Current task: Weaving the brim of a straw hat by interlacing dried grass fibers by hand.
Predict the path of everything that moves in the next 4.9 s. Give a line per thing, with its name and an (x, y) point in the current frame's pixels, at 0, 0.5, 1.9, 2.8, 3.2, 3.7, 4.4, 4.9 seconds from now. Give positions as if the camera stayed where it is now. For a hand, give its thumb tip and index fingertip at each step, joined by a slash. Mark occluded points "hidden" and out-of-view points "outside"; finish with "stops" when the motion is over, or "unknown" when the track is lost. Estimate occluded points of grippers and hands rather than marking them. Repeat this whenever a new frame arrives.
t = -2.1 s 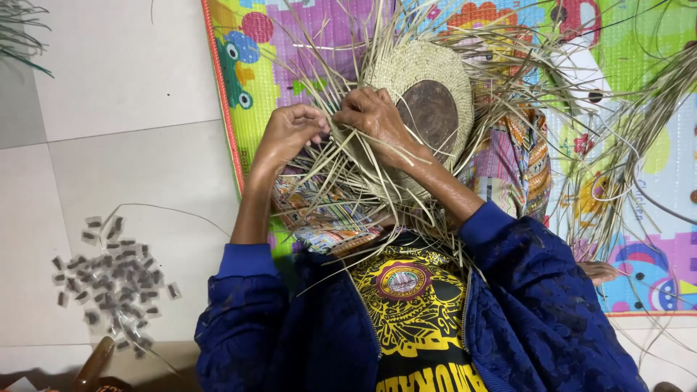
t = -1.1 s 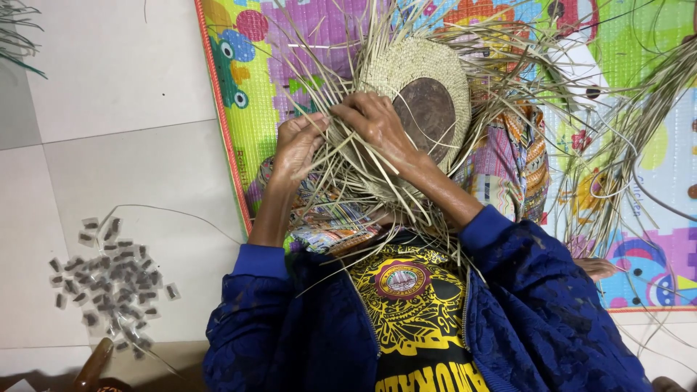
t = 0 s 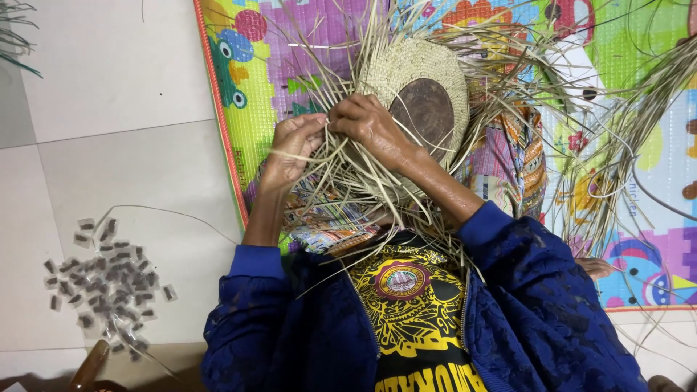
left hand: (322, 121)/(326, 115) (326, 122)/(326, 118) (333, 117)/(332, 121) (331, 113)/(330, 108) (334, 116)/(340, 120) (340, 115)/(337, 110) (341, 115)/(337, 103) (342, 112)/(330, 106)
right hand: (334, 138)/(334, 134) (334, 126)/(333, 123) (337, 114)/(342, 107) (341, 115)/(345, 108) (339, 102)/(335, 96) (345, 115)/(348, 106) (344, 104)/(344, 89) (361, 122)/(353, 118)

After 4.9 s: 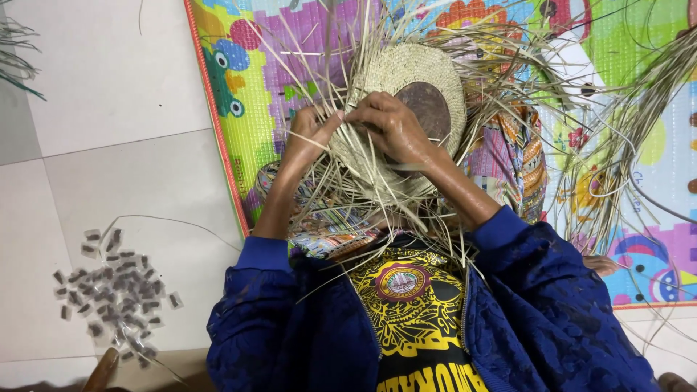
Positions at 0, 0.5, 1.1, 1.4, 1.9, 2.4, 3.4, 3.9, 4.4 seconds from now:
left hand: (339, 117)/(328, 111) (342, 119)/(326, 109) (337, 108)/(332, 112) (338, 118)/(338, 130) (348, 117)/(334, 126) (342, 118)/(338, 117) (333, 121)/(325, 111) (327, 120)/(328, 127) (322, 126)/(318, 129)
right hand: (358, 126)/(350, 122) (341, 71)/(346, 63) (355, 132)/(356, 128) (359, 176)/(362, 173) (332, 178)/(335, 171) (358, 123)/(354, 108) (294, 162)/(292, 154) (286, 168)/(283, 164) (289, 173)/(278, 165)

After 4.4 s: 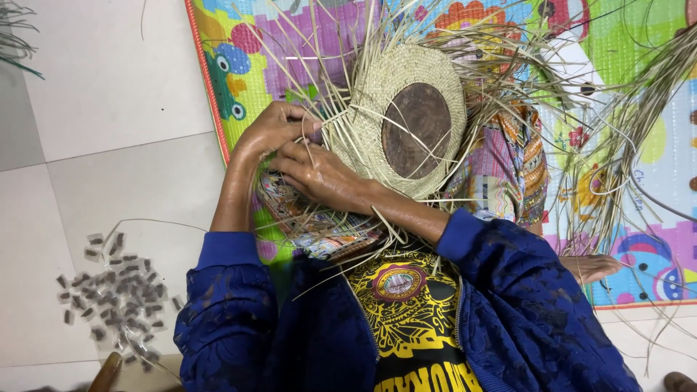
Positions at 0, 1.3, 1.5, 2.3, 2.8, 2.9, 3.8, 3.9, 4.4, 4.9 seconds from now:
left hand: (319, 126)/(315, 129) (319, 128)/(318, 122) (322, 122)/(323, 119) (320, 124)/(314, 113) (322, 127)/(314, 112) (322, 128)/(313, 112) (322, 125)/(314, 110) (323, 125)/(313, 109) (320, 122)/(314, 117) (321, 121)/(315, 118)
right hand: (286, 173)/(275, 165) (327, 114)/(328, 113) (327, 114)/(328, 114) (349, 90)/(352, 94) (338, 100)/(349, 102) (342, 98)/(351, 101) (371, 61)/(378, 48) (364, 107)/(364, 99) (335, 121)/(338, 122) (329, 127)/(330, 122)

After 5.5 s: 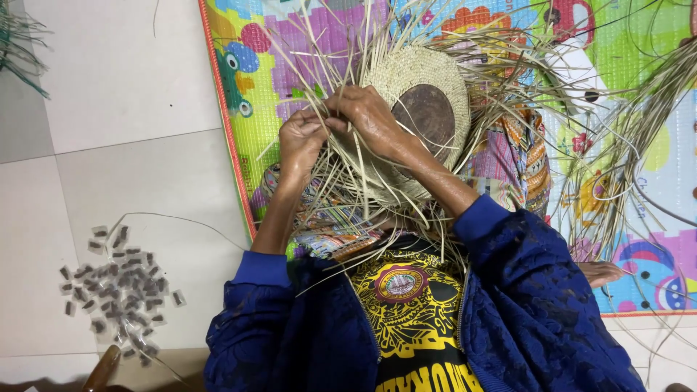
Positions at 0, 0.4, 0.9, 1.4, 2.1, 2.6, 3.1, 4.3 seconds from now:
right hand: (327, 120)/(330, 116) (335, 133)/(332, 132) (326, 115)/(328, 103) (343, 143)/(339, 136) (333, 117)/(338, 99) (343, 128)/(343, 129) (337, 109)/(341, 99) (351, 117)/(350, 122)

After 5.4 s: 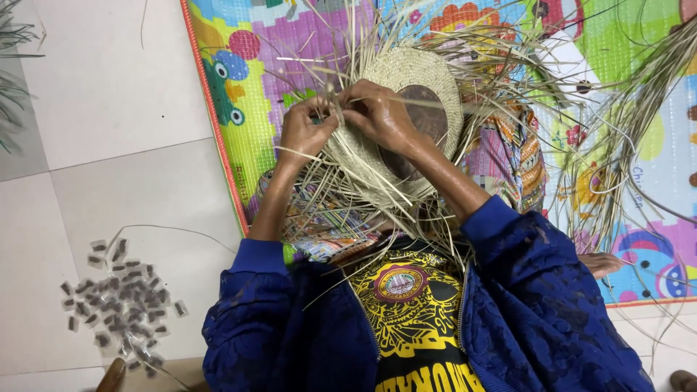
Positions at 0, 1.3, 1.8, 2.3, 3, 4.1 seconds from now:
right hand: (341, 114)/(347, 107) (349, 105)/(345, 100) (347, 96)/(349, 95) (353, 107)/(351, 103) (344, 94)/(342, 94) (329, 193)/(331, 186)

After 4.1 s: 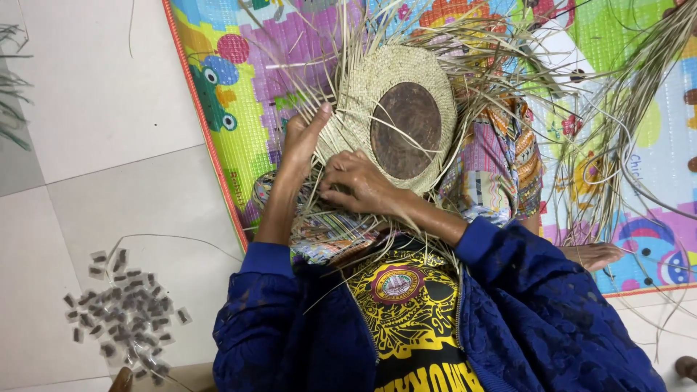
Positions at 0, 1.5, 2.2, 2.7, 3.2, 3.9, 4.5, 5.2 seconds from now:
left hand: (321, 112)/(325, 120) (330, 113)/(329, 113) (335, 112)/(311, 111) (326, 117)/(311, 128) (309, 131)/(309, 133) (304, 134)/(311, 127) (307, 120)/(301, 112) (313, 123)/(306, 115)
right hand: (324, 196)/(326, 190) (289, 181)/(289, 180) (339, 108)/(336, 108) (337, 111)/(334, 107) (337, 110)/(337, 107) (318, 126)/(325, 122) (352, 122)/(349, 120) (310, 128)/(319, 121)

